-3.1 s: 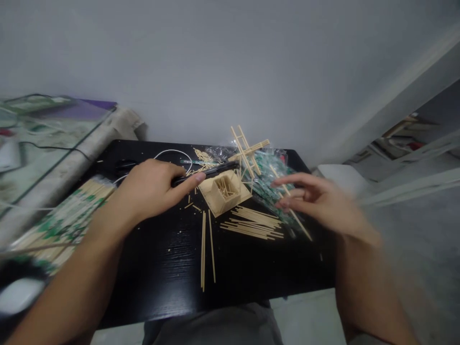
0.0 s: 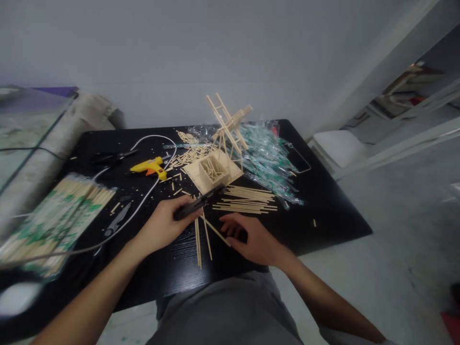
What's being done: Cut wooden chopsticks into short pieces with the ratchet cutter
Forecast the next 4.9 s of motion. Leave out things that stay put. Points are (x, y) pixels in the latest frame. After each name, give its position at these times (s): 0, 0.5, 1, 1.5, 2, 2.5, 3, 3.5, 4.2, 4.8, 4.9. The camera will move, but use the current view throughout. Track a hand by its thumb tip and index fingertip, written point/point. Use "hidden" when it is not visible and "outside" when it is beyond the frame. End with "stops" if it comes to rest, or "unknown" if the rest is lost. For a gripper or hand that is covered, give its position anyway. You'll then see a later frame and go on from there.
black ratchet cutter: (199, 202) (147, 168) (175, 180) (175, 186) (172, 184) (183, 190) (196, 200) stops
wooden chopstick: (214, 229) (167, 179) hidden hidden hidden hidden hidden hidden hidden hidden hidden
wooden chopstick: (208, 235) (208, 235) (208, 224) (206, 216) (201, 210) (205, 197) hidden hidden hidden hidden hidden
left hand: (202, 210)/(195, 218) (157, 180)/(151, 179) (169, 188)/(169, 183) (181, 192)/(179, 196) (185, 194)/(184, 201) (186, 198)/(186, 197) (192, 208)/(192, 199) (192, 208)/(192, 201) (190, 210)/(192, 205) stops
right hand: (229, 239)/(219, 223) (221, 232)/(214, 228) (210, 238)/(207, 235) (222, 228)/(214, 226) (208, 216)/(206, 219) (206, 198)/(201, 196) (210, 194)/(211, 203) (210, 195)/(217, 207) (209, 196)/(218, 207) (207, 198)/(211, 203) (207, 198)/(213, 205)

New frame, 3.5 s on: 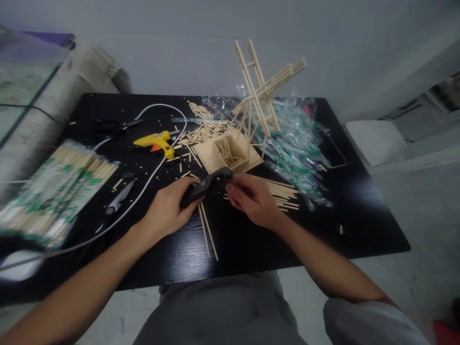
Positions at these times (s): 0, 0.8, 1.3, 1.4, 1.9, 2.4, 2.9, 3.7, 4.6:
black ratchet cutter: (206, 187) (206, 188) (207, 188) (207, 188) (207, 193) (209, 194) (209, 195) (209, 196) (208, 192)
left hand: (200, 195)/(201, 186) (198, 197)/(200, 191) (195, 197)/(199, 193) (195, 198)/(199, 193) (194, 201)/(198, 199) (192, 204)/(198, 199) (192, 205)/(198, 201) (193, 205)/(202, 198) (193, 202)/(196, 201)
right hand: (225, 185)/(231, 199) (224, 186)/(233, 200) (221, 188)/(224, 193) (221, 189)/(226, 197) (224, 192)/(222, 202) (224, 193)/(221, 204) (224, 196)/(223, 208) (224, 199)/(224, 212) (224, 192)/(221, 203)

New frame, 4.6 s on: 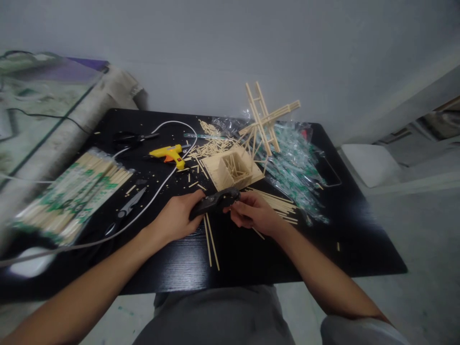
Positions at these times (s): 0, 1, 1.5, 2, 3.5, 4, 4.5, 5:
black ratchet cutter: (213, 202) (214, 203) (214, 202) (203, 187) (183, 172) (184, 174) (206, 172) (220, 185)
wooden chopstick: (248, 221) (247, 219) (247, 219) (246, 217) (225, 209) (214, 219) (220, 212) (223, 209)
wooden chopstick: hidden hidden hidden hidden (248, 217) (241, 222) (224, 213) (225, 210)
left hand: (199, 211)/(202, 210) (198, 212)/(201, 212) (199, 211)/(200, 212) (208, 208)/(203, 210) (209, 195)/(202, 191) (207, 193)/(200, 190) (221, 190)/(214, 188) (230, 203)/(227, 198)
right hand: (231, 202)/(227, 212) (229, 204)/(228, 212) (229, 202)/(229, 210) (230, 198)/(229, 208) (249, 221)/(252, 223) (248, 224)/(239, 221) (219, 217)/(216, 212) (221, 210)/(218, 211)

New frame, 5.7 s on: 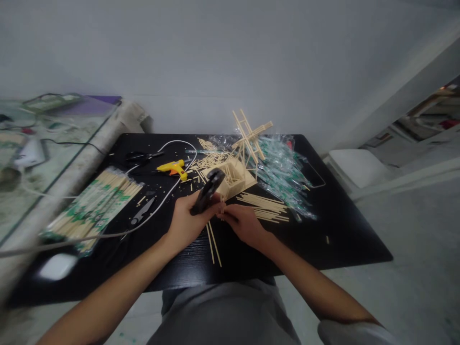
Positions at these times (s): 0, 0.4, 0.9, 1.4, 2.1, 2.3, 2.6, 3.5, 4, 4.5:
black ratchet cutter: (206, 193) (211, 192) (216, 195) (217, 198) (216, 197) (217, 196) (197, 194) (207, 204) (206, 205) (204, 201)
left hand: (223, 204)/(221, 201) (224, 203)/(221, 201) (225, 204)/(224, 203) (224, 205)/(222, 205) (223, 205)/(220, 206) (224, 205)/(220, 206) (201, 201)/(200, 189) (187, 213)/(193, 196) (175, 213)/(187, 205) (180, 206)/(192, 191)
right hand: (218, 215)/(215, 218) (218, 215)/(217, 217) (219, 216)/(218, 220) (218, 217)/(217, 218) (221, 208)/(216, 209) stops

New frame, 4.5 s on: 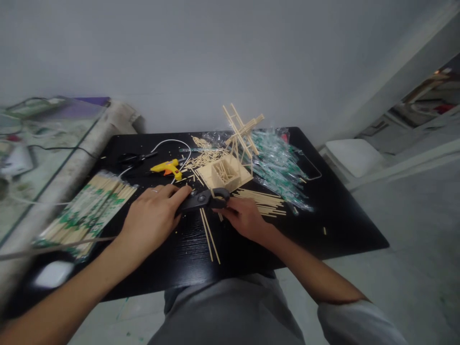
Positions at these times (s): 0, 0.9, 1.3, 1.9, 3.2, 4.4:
black ratchet cutter: (200, 199) (200, 199) (205, 201) (207, 203) (212, 214) (193, 190)
wooden chopstick: (220, 211) (225, 218) (224, 216) (223, 216) (229, 238) (232, 251)
wooden chopstick: (222, 213) (240, 213) hidden hidden hidden hidden
left hand: (175, 206)/(187, 191) (200, 202)/(196, 207) (200, 202)/(197, 210) (202, 206)/(200, 212) (208, 213)/(205, 224) (200, 200)/(199, 203)
right hand: (216, 209)/(213, 209) (232, 211)/(231, 213) (215, 209)/(215, 209) (216, 205)/(217, 218) (220, 227)/(214, 205) (217, 233)/(212, 214)

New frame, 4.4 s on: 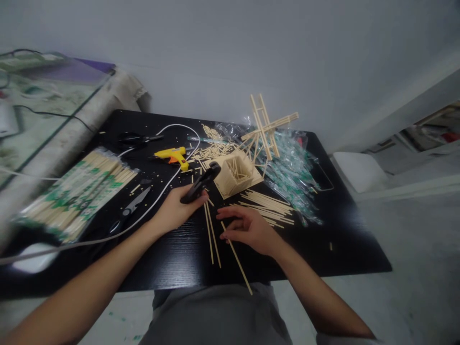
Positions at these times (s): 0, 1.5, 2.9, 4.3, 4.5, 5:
black ratchet cutter: (200, 184) (210, 193) (202, 190) (213, 198) stops
wooden chopstick: (236, 257) (254, 226) hidden hidden hidden hidden
wooden chopstick: (213, 234) (219, 223) (215, 205) (234, 199) stops
right hand: (223, 236)/(218, 214) (228, 238)/(218, 229) (214, 210)/(212, 209) (230, 198)/(226, 204) stops

